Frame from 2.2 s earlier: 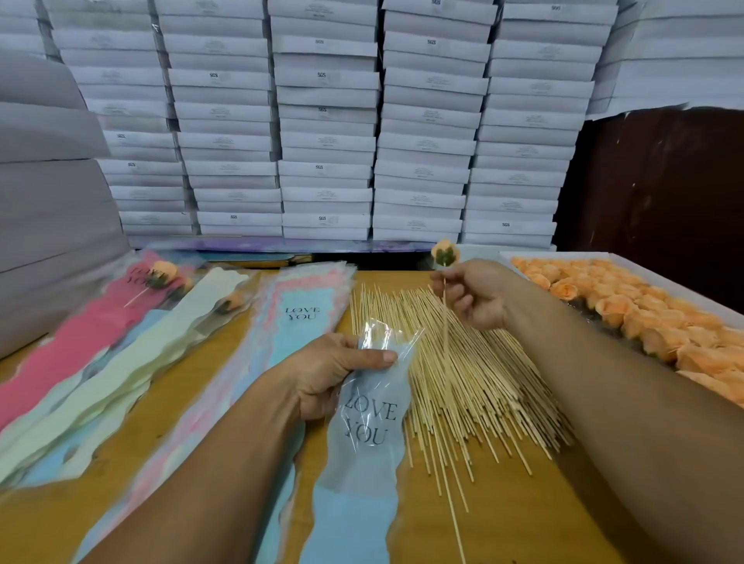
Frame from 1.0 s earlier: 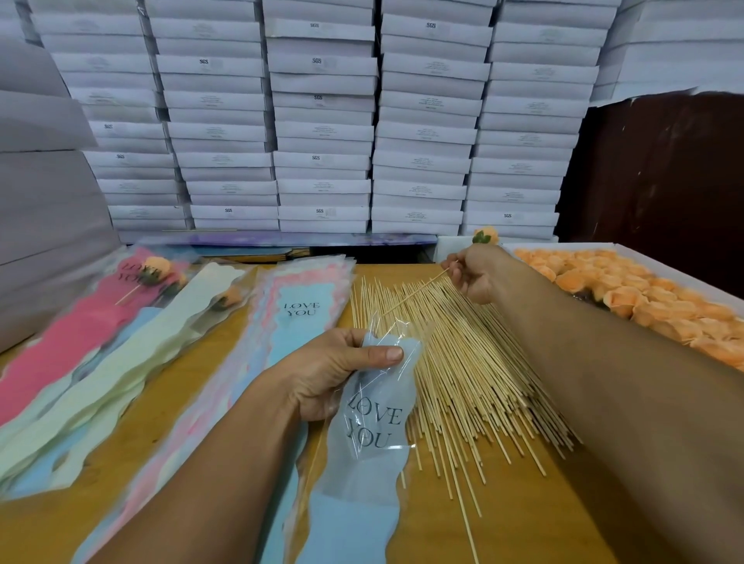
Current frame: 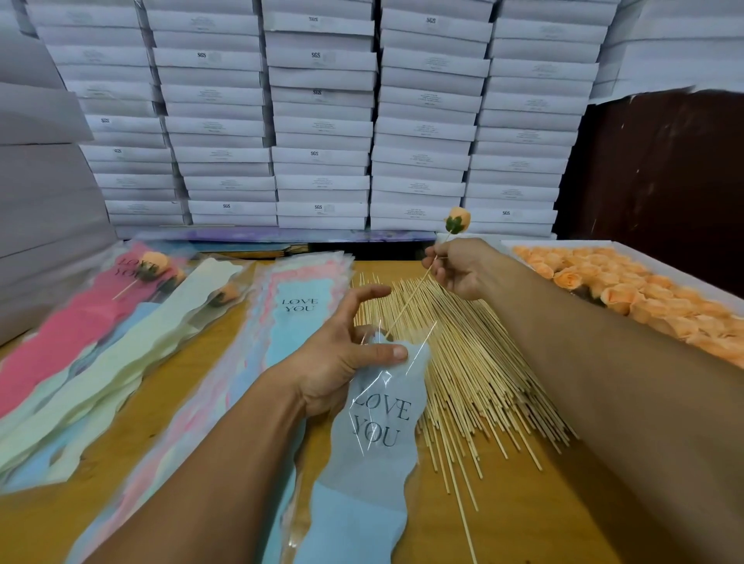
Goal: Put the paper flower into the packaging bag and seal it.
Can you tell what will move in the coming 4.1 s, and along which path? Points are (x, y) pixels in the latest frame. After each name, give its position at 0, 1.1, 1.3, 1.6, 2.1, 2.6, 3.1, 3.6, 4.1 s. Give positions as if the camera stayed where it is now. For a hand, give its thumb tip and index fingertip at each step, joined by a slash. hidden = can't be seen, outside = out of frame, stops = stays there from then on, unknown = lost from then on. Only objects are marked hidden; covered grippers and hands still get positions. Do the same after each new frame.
orange paper flower on a bamboo stem: (458, 220) (495, 219) (486, 218) (460, 220) (398, 240) (395, 246) (407, 260) (436, 288) (406, 302)
blue LOVE YOU packaging bag: (366, 483) (404, 497) (426, 498) (419, 492) (428, 470) (418, 474) (407, 488) (409, 498) (409, 486)
left hand: (408, 361)/(396, 295) (397, 330)/(395, 342) (394, 324)/(400, 343) (390, 323)/(394, 345) (382, 309)/(384, 333) (389, 308)/(388, 331) (394, 315)/(390, 330) (409, 333)/(409, 346) (400, 317)/(399, 332)
right hand: (433, 255)/(427, 254) (466, 254)/(456, 248) (458, 255)/(449, 254) (439, 259)/(435, 258) (385, 293)/(378, 303) (392, 293)/(381, 311) (419, 274)/(381, 307) (427, 268)/(410, 283) (408, 290)/(395, 304)

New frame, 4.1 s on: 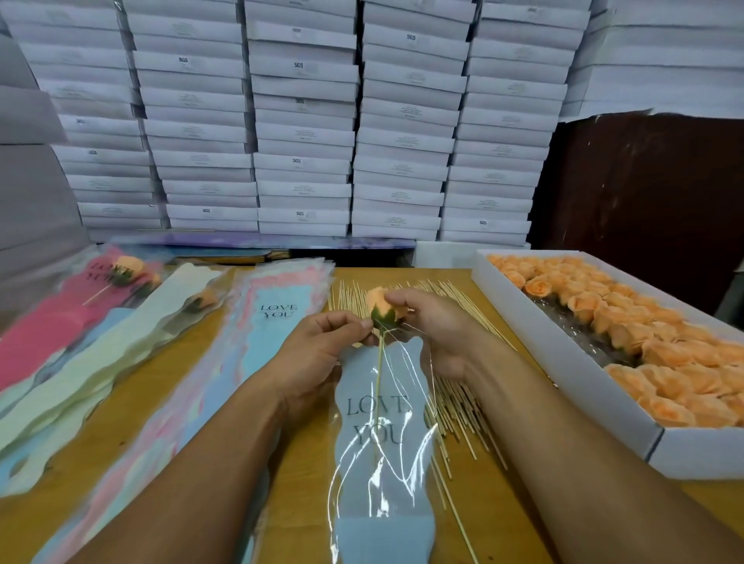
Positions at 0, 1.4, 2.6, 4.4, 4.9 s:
orange paper flower on a bamboo stem: (382, 308) (357, 368) (286, 312) (190, 217) (147, 235)
blue LOVE YOU packaging bag: (382, 488) (324, 490) (346, 478) (90, 325) (72, 324)
left hand: (375, 322)/(374, 337) (343, 299)/(346, 318) (241, 261)/(243, 269) (124, 338)/(117, 343) unknown
right hand: (384, 297)/(371, 310) (356, 331)/(355, 318) (331, 458)/(341, 487) (342, 341)/(335, 360) (347, 341)/(340, 359)

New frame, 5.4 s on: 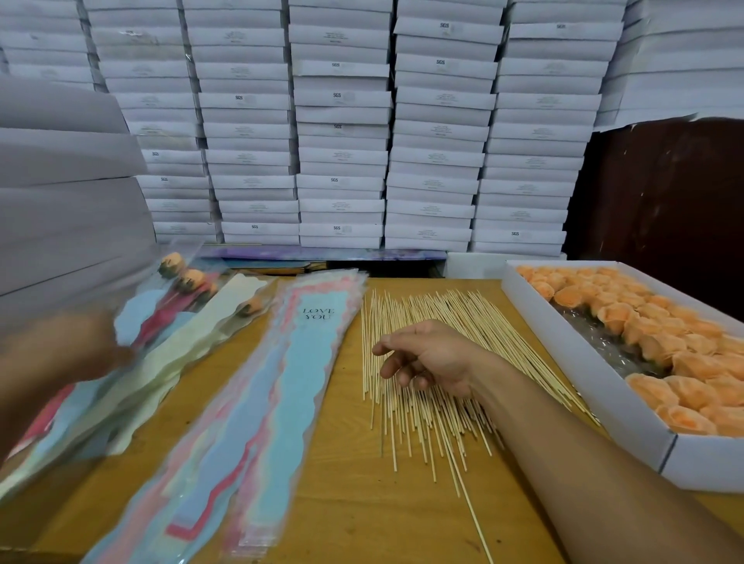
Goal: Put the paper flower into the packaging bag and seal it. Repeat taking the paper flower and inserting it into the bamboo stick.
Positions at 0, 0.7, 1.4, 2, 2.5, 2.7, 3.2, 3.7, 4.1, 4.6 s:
orange paper flower head: hidden hidden hidden hidden hidden hidden (612, 297) (516, 282) (421, 329) (390, 319)
left hand: (137, 345)/(106, 340) (424, 347)/(424, 355) (425, 348)/(417, 356) (427, 352)/(420, 360) (427, 354)/(420, 359) (426, 353)/(419, 359) (426, 352)/(418, 358) (447, 331)/(435, 317) (440, 327)/(428, 307) (384, 307)/(376, 292)
right hand: (382, 341)/(376, 354) (417, 323)/(408, 329) (557, 291)/(563, 288) (613, 323)/(608, 314) (629, 317)/(630, 304) (638, 305)/(635, 299) (632, 282)/(628, 278) (525, 270)/(520, 268) (428, 314)/(429, 319) (433, 341)/(439, 336)

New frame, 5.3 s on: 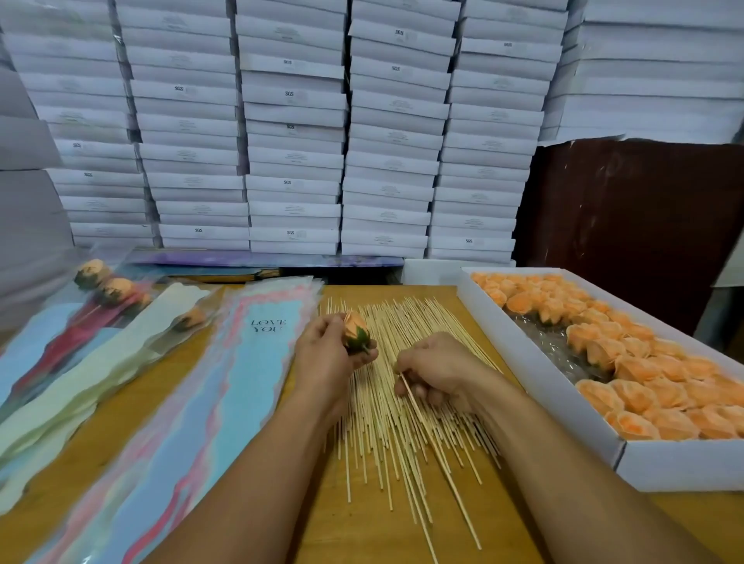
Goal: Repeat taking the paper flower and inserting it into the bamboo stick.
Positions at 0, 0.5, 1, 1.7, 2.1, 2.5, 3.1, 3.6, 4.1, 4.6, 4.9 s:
orange paper flower head: (355, 333) (344, 329) (343, 321) (339, 321) (340, 320) (340, 324) (342, 322) (340, 317) (345, 309) (349, 314) (351, 319)
bamboo stick: (439, 458) (479, 470) (476, 467) (463, 463) (465, 465) (465, 466) (458, 470) (447, 468) (436, 472) (435, 477) (428, 482)
left hand: (338, 318)/(351, 317) (343, 314)/(341, 317) (336, 309)/(339, 314) (335, 308)/(336, 313) (336, 309)/(339, 314) (338, 309)/(339, 313) (344, 316)/(349, 319) (340, 306)/(353, 328) (362, 332)/(367, 331) (364, 339)/(365, 334) (365, 346)/(368, 339)
right hand: (398, 368)/(397, 378) (391, 338)/(384, 351) (375, 369)/(348, 356) (373, 365)/(348, 350) (373, 365)/(348, 350) (374, 365)/(349, 351) (367, 364)/(352, 355) (367, 362)/(356, 355) (367, 360)/(362, 369) (369, 365)/(364, 374) (367, 370)/(362, 379)

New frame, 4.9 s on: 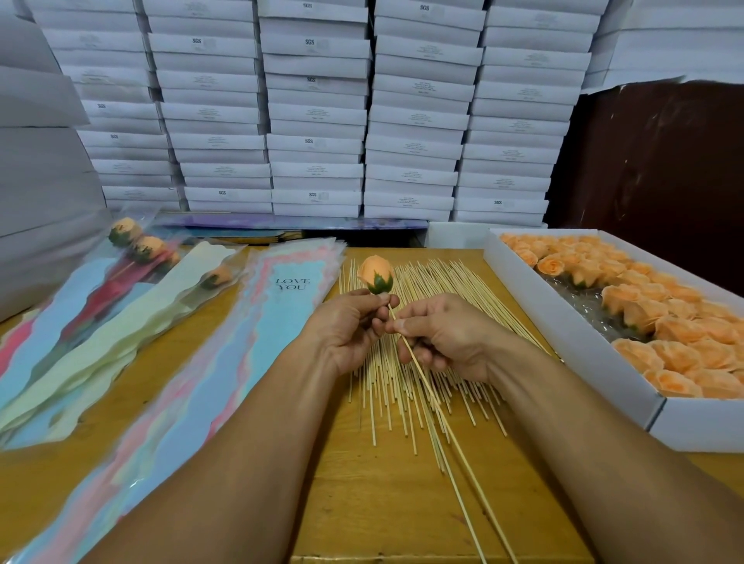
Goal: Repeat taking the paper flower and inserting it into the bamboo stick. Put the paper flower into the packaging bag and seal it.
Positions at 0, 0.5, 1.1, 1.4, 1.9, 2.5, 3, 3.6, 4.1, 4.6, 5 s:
orange paper flower head: (375, 274) (381, 274) (397, 268) (396, 270) (395, 269) (414, 244) (398, 258) (388, 255) (421, 250) (442, 254) (439, 238)
bamboo stick: (451, 433) (450, 431) (448, 419) (444, 416) (442, 418) (426, 408) (433, 416) (435, 412) (482, 388) (440, 318) (410, 300)
blue LOVE YOU packaging bag: (267, 363) (267, 363) (267, 363) (267, 363) (275, 388) (349, 447) (360, 440) (342, 434) (328, 472) (326, 498) (330, 495)
left hand: (389, 302)/(392, 295) (388, 289)/(390, 292) (360, 300)/(365, 298) (294, 293)/(277, 266) (295, 315)/(286, 299) (370, 333)/(368, 316) (365, 266)/(359, 294) (365, 312)/(367, 323) (383, 337)/(380, 269) (385, 374)/(377, 342) (387, 371)/(386, 359)
right hand: (392, 325)/(387, 333) (396, 322)/(387, 330) (407, 309)/(395, 318) (403, 312)/(393, 320) (404, 314)/(394, 322) (407, 290)/(397, 297) (399, 306)/(392, 311) (399, 307)/(386, 314) (430, 289)/(415, 295) (437, 275)/(429, 273) (423, 270)/(415, 267)

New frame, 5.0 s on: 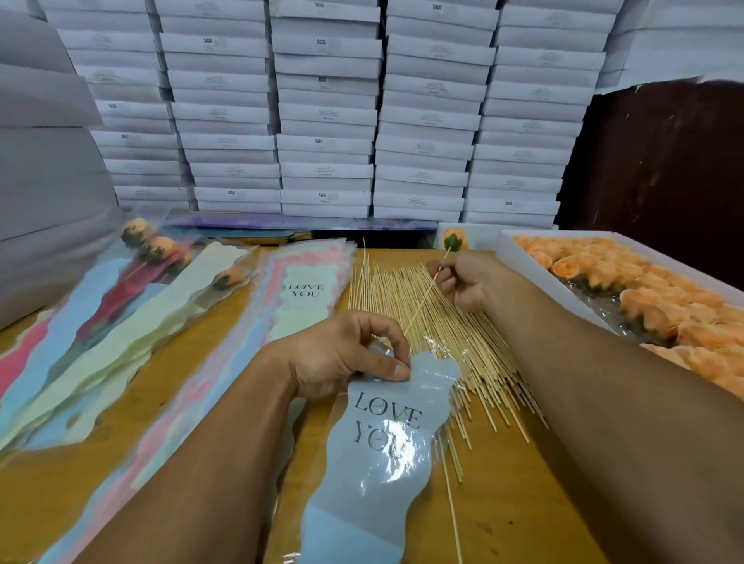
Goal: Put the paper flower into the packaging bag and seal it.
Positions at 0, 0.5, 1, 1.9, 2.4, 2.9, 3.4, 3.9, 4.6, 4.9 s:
orange paper flower head: (453, 240) (444, 235) (421, 235) (428, 280) (413, 287) (406, 292) (398, 297) (394, 331) (371, 325) (362, 322)
bamboo stick: (423, 302) (419, 314) (389, 369) (386, 396) (403, 404) (412, 412) (396, 418) (384, 427) (380, 396) (374, 367)
blue LOVE YOU packaging bag: (363, 506) (388, 506) (410, 478) (384, 497) (415, 484) (423, 477) (408, 471) (390, 465) (389, 447) (385, 445)
left hand: (406, 375)/(406, 363) (407, 368)/(400, 359) (405, 346)/(397, 311) (414, 360)/(418, 316) (420, 348)/(403, 322) (412, 334)/(410, 310) (402, 305)/(393, 310) (394, 300)/(384, 304) (361, 290)/(350, 289) (346, 278)/(336, 272)
right hand: (437, 272)/(429, 268) (426, 274)/(419, 273) (398, 298)/(389, 304) (425, 268)/(411, 289) (401, 273)/(400, 300) (399, 276)/(400, 298) (404, 287)/(398, 301) (409, 255)/(395, 309) (382, 346)/(404, 373) (376, 385)/(382, 405)

